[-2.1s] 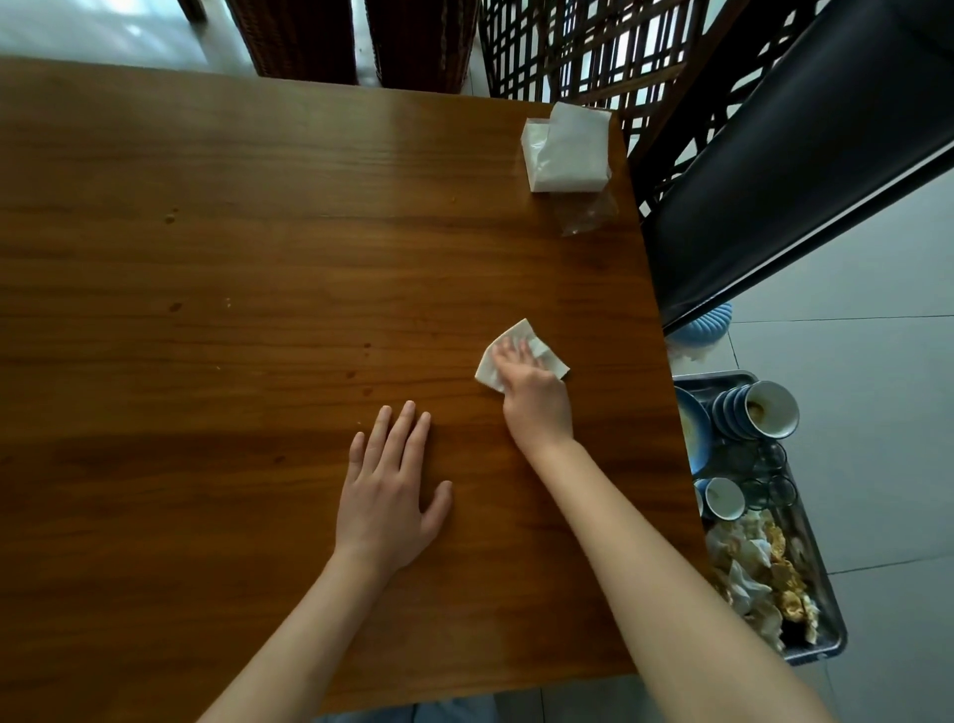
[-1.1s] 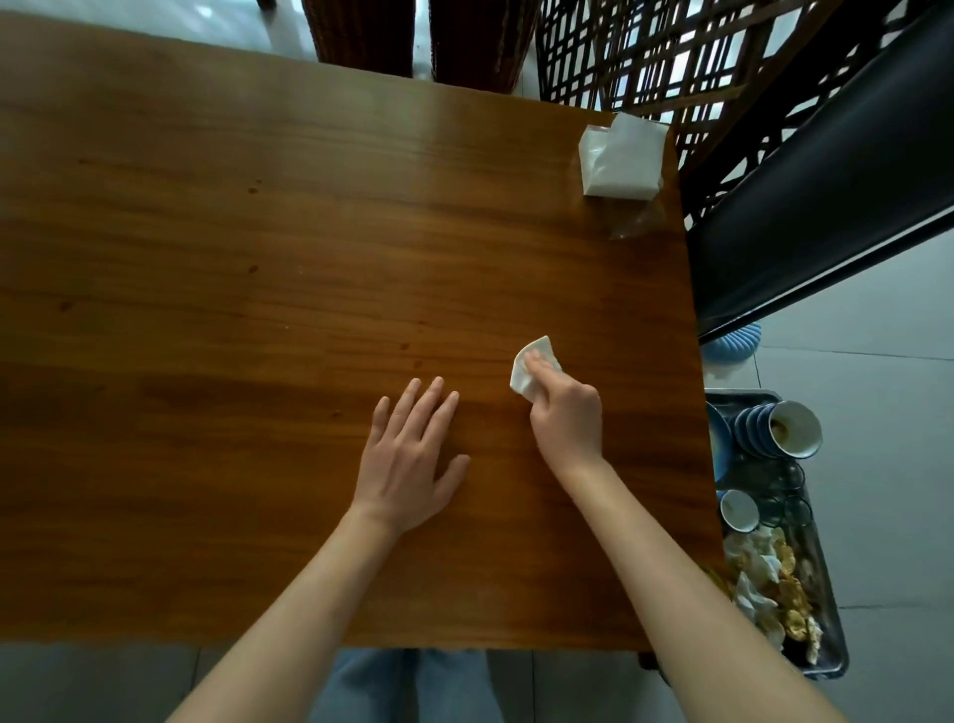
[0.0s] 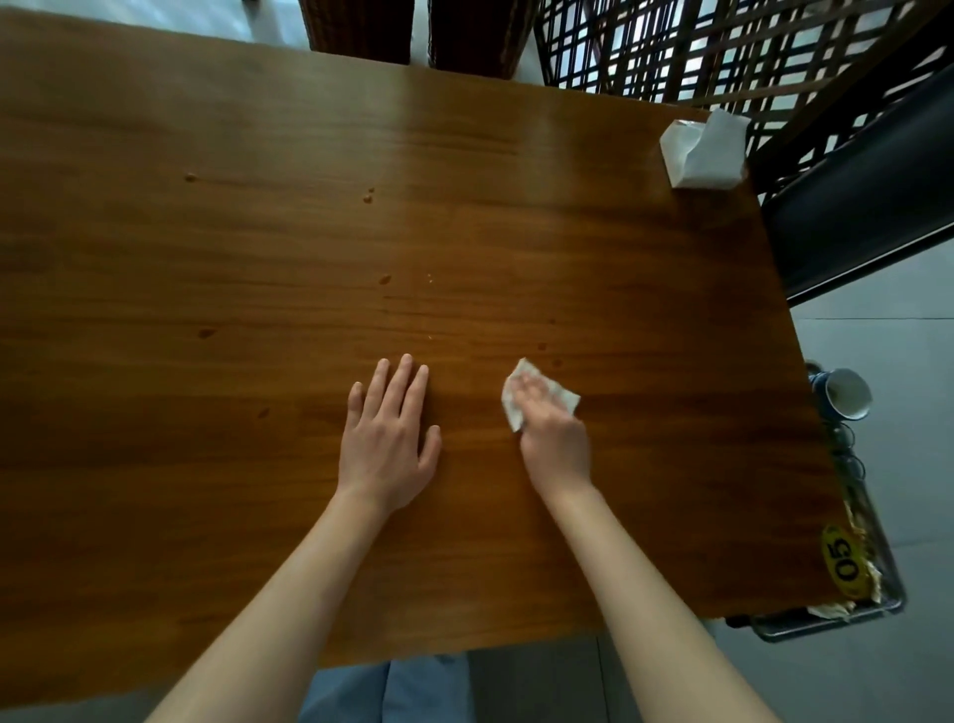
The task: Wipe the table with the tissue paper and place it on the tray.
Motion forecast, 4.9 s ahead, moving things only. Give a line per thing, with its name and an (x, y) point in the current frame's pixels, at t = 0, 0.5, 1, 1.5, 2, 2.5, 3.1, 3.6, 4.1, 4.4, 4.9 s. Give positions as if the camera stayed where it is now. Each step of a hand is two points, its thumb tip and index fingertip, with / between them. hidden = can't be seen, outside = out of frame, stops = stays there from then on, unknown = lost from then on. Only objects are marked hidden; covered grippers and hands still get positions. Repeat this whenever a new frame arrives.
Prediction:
white tissue sheet: (534, 391) (561, 328) (547, 315) (504, 366) (595, 302) (604, 261) (591, 292) (616, 178) (590, 156) (615, 185) (564, 242)
left hand: (437, 421)/(420, 366) (436, 420)/(421, 367) (434, 418)/(420, 364) (431, 418)/(419, 363) (498, 337)/(486, 286) (541, 277)/(531, 233) (535, 279)/(529, 238) (517, 199)/(510, 157) stops
right hand: (529, 406)/(516, 372) (562, 345)/(555, 311) (548, 332)/(538, 299) (499, 381)/(485, 343) (594, 312)/(599, 281) (611, 260)/(604, 258) (579, 309)/(576, 289) (629, 165)/(627, 163) (603, 163)/(588, 164) (633, 186)/(618, 184) (571, 256)/(561, 246)

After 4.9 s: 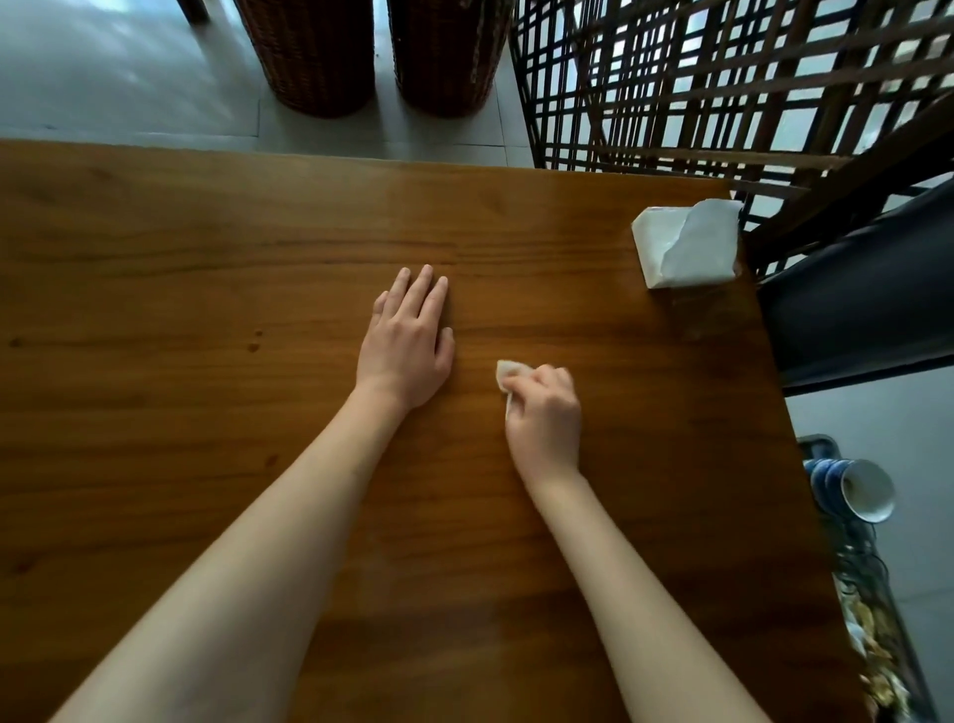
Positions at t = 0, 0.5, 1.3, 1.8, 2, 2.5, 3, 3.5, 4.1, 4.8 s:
white tissue sheet: (511, 377) (544, 424) (288, 350) (250, 330) (280, 351) (270, 389) (225, 498) (238, 494) (32, 662) outside
left hand: (446, 325)/(439, 274) (447, 324)/(441, 275) (181, 357)/(170, 300) (197, 358)/(200, 305) (195, 358)/(200, 306) (193, 357)/(199, 304) (190, 361)/(199, 307) (127, 377)/(149, 330) outside outside
right hand: (520, 396)/(508, 381) (550, 447)/(542, 426) (299, 341)/(290, 333) (265, 337)/(260, 303) (297, 353)/(289, 343) (295, 398)/(280, 385) (253, 510)/(230, 502) (261, 504)/(241, 488) (67, 667)/(39, 653) (11, 597)/(16, 573)

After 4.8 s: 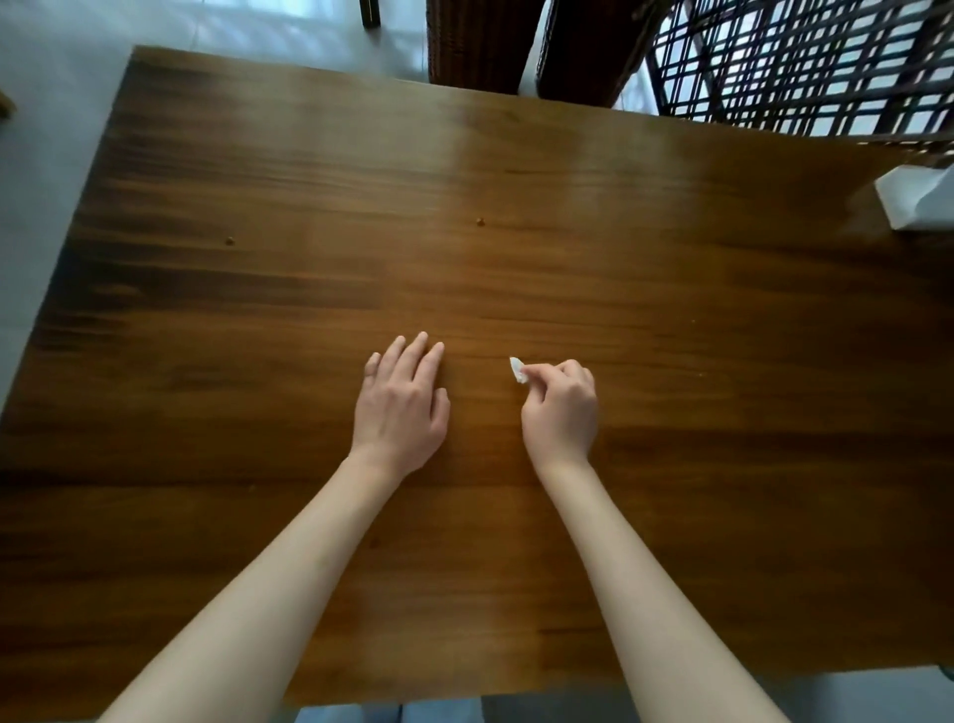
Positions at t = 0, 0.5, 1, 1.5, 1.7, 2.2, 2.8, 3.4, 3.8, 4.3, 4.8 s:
white tissue sheet: (519, 370) (521, 372) (561, 354) (523, 456) (612, 407) (492, 450) (384, 353) (319, 484) (339, 518) (347, 511) (237, 434)
left hand: (443, 386)/(436, 340) (468, 374)/(464, 326) (464, 369)/(462, 324) (465, 373)/(463, 325) (466, 371)/(463, 324) (391, 383)/(393, 335) (245, 407)/(245, 356) (246, 408)/(246, 358) (247, 406)/(248, 357) (225, 401)/(223, 350) (18, 406)/(14, 359)
right hand: (538, 374)/(528, 363) (541, 369)/(530, 367) (585, 359)/(569, 354) (551, 473)/(534, 462) (630, 423)/(619, 411) (511, 458)/(497, 446) (405, 362)/(394, 350) (345, 496)/(328, 489) (372, 529)/(354, 521) (370, 518)/(358, 506) (261, 440)/(244, 431)

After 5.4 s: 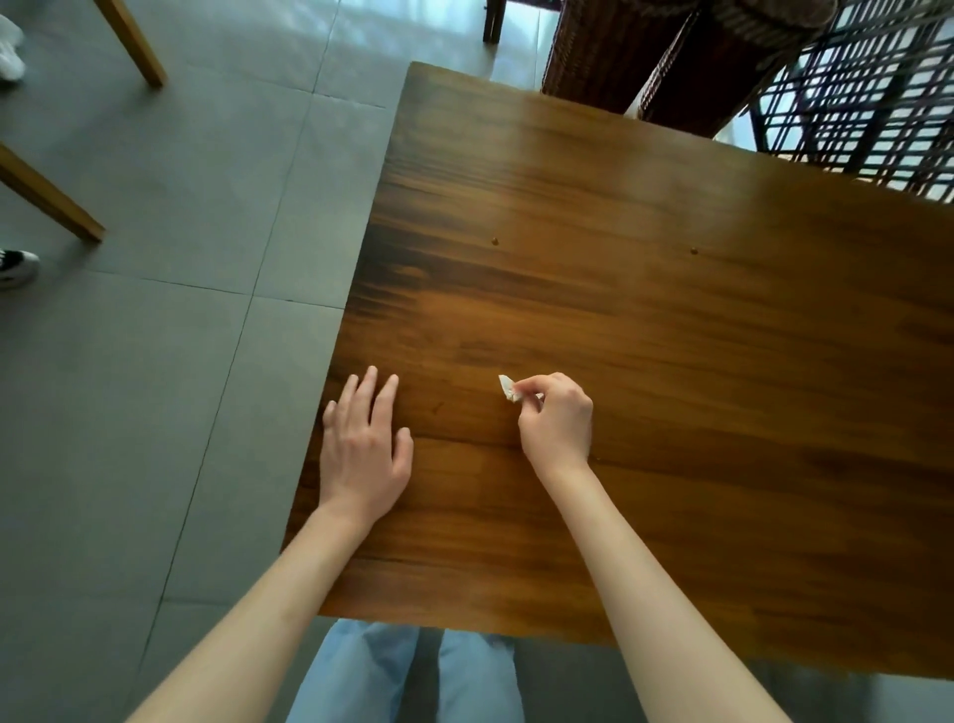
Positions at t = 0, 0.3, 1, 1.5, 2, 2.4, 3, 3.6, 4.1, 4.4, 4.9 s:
white tissue sheet: (510, 389) (473, 381) (446, 375) (473, 405) (454, 349) (435, 314) (507, 254) (526, 212) (594, 220) (620, 232) (647, 292)
left hand: (405, 430)/(391, 383) (405, 438)/(380, 394) (402, 432)/(379, 387) (402, 434)/(378, 389) (403, 433)/(379, 389) (403, 435)/(380, 391) (426, 282)/(417, 241) (441, 232)/(440, 196) (443, 227)/(439, 196) (440, 230)/(440, 196) (462, 230)/(457, 208)
right hand: (530, 391)/(518, 383) (490, 378)/(479, 370) (463, 371)/(449, 372) (483, 393)/(477, 390) (464, 345)/(461, 356) (444, 318)/(438, 317) (517, 253)/(509, 253) (538, 220)/(520, 223) (603, 236)/(589, 229) (625, 248)/(612, 240) (654, 298)/(640, 292)

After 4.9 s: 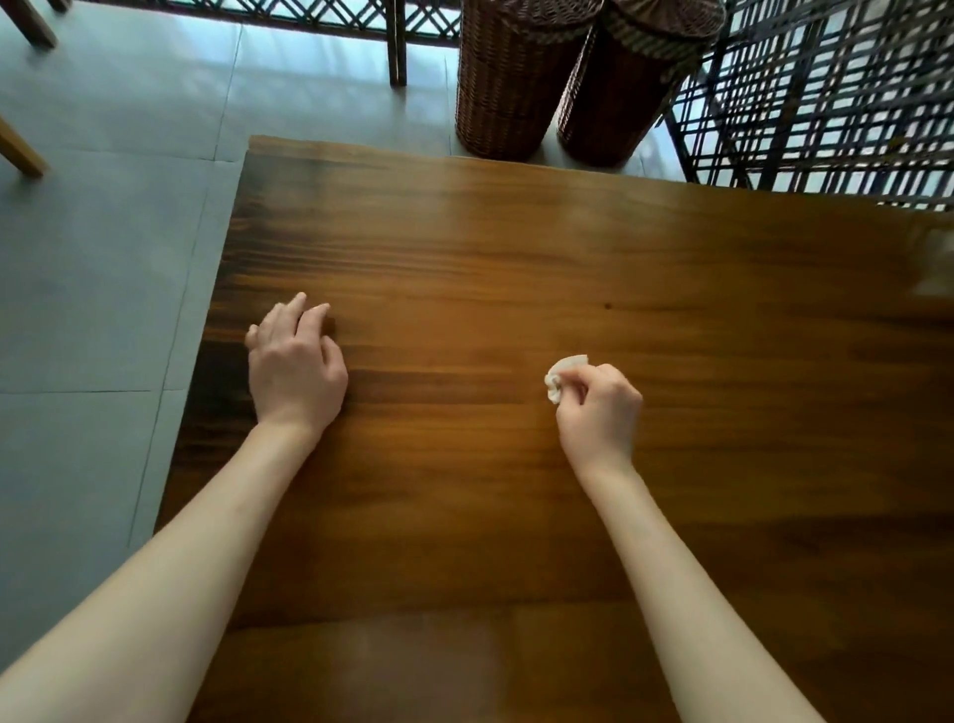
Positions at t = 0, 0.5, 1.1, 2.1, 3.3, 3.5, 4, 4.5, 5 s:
white tissue sheet: (562, 376) (634, 298) (601, 278) (525, 311) (696, 521) (735, 542) (911, 561) outside outside
left hand: (327, 336)/(320, 307) (493, 311)/(486, 269) (491, 309)/(489, 269) (460, 326)/(458, 286) (536, 418)/(537, 364) (557, 450)/(561, 393) (725, 514)/(722, 449) outside outside
right hand: (572, 382)/(554, 377) (652, 293)/(633, 291) (613, 288)/(595, 283) (544, 320)/(526, 323) (708, 532)/(683, 524) (751, 553)/(719, 538) (926, 566)/(896, 553) outside outside

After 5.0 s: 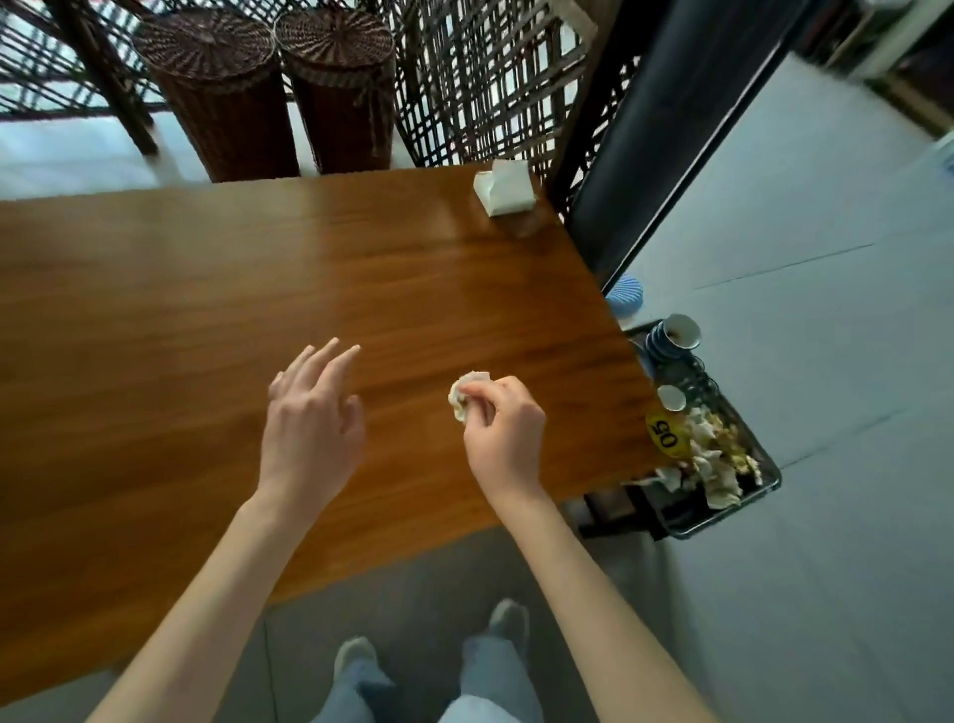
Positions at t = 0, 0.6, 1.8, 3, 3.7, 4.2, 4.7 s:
white tissue sheet: (465, 394) (775, 383) hidden hidden hidden hidden hidden
plastic pack of white tissues: (504, 189) (504, 189) (504, 189) (504, 189) (506, 194) (521, 184) (615, 237)
left hand: (349, 399)/(350, 346) (687, 402)/(681, 362) (741, 372)/(731, 341) (506, 220)/(487, 173) (496, 213)/(484, 187) (514, 204)/(504, 172) (595, 262)/(589, 228)
right hand: (468, 392)/(459, 379) (784, 386)/(770, 384) (793, 380)/(781, 373) (550, 215)/(560, 172) (524, 211)/(526, 187) (539, 203)/(543, 179) (638, 261)/(642, 237)

